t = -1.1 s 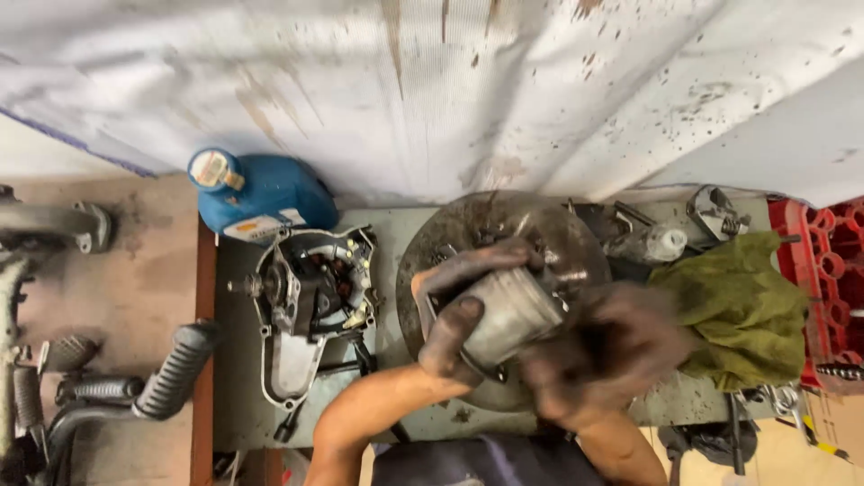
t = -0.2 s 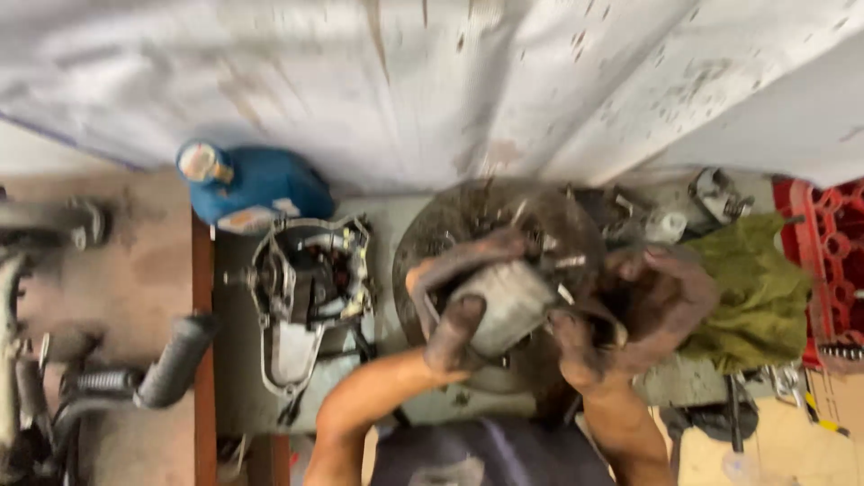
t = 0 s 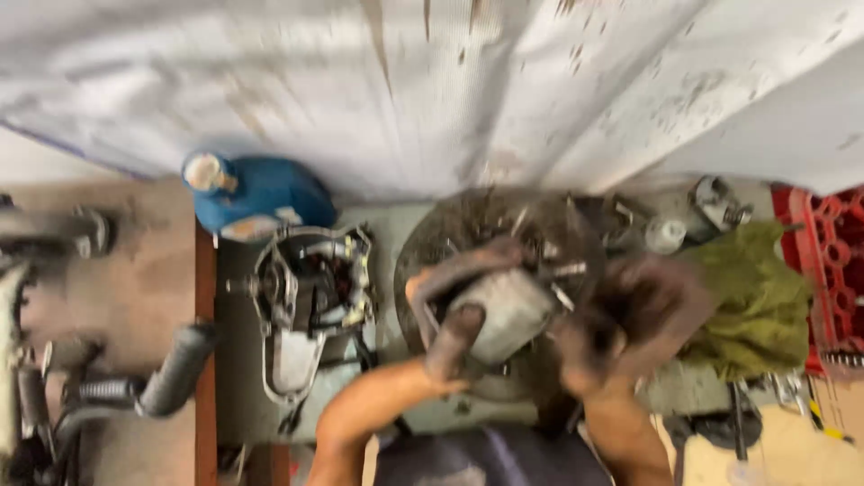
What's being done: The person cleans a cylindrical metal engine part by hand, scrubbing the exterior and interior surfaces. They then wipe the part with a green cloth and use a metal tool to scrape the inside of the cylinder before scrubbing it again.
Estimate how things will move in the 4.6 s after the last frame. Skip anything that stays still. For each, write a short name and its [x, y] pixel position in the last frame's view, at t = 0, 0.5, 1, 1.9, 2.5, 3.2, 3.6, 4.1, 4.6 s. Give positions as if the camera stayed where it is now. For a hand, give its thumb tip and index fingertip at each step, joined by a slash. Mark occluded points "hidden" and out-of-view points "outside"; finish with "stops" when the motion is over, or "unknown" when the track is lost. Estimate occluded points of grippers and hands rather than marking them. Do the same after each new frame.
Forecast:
dirty piece of sandpaper: [605, 329] [616, 321] [607, 324] [585, 334] [604, 331] [608, 338] [542, 357] [545, 343] [560, 345]
left hand: [471, 319]/[513, 260] [466, 321]/[507, 256] [468, 318]/[505, 255] [465, 310]/[507, 254] [463, 312]/[508, 251] [465, 317]/[509, 255] [462, 316]/[507, 254] [458, 304]/[509, 241] [470, 313]/[487, 253]
right hand: [568, 297]/[643, 258] [551, 332]/[625, 277] [528, 346]/[601, 289] [542, 329]/[619, 274] [551, 321]/[615, 271] [567, 294]/[643, 247] [587, 293]/[654, 245] [558, 318]/[610, 287] [543, 318]/[612, 275]

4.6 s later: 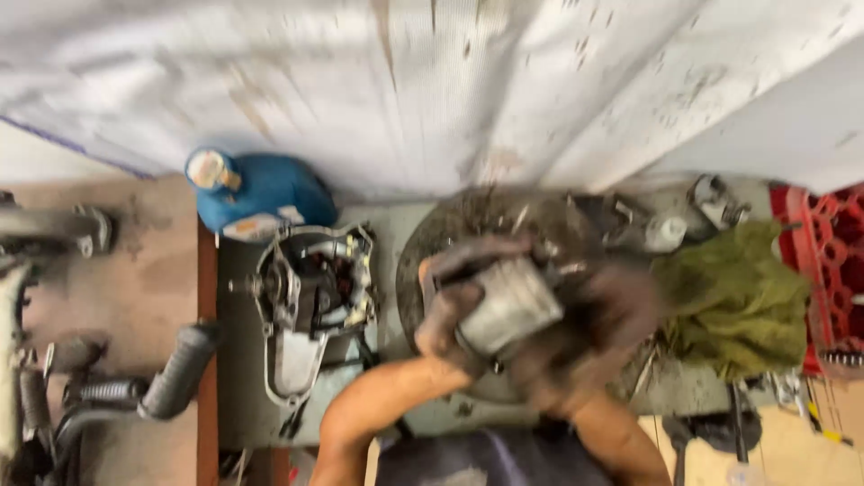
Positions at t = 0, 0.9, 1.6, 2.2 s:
cylindrical metal piston: [509, 309] [510, 308] [510, 325] [492, 286]
dirty piece of sandpaper: [566, 340] [606, 307] [619, 341] [759, 241]
left hand: [478, 308]/[494, 249] [483, 320]/[515, 258] [480, 332]/[512, 262] [442, 282]/[505, 237]
right hand: [549, 314]/[618, 272] [580, 291]/[637, 256] [584, 285]/[655, 229] [687, 215]/[707, 190]

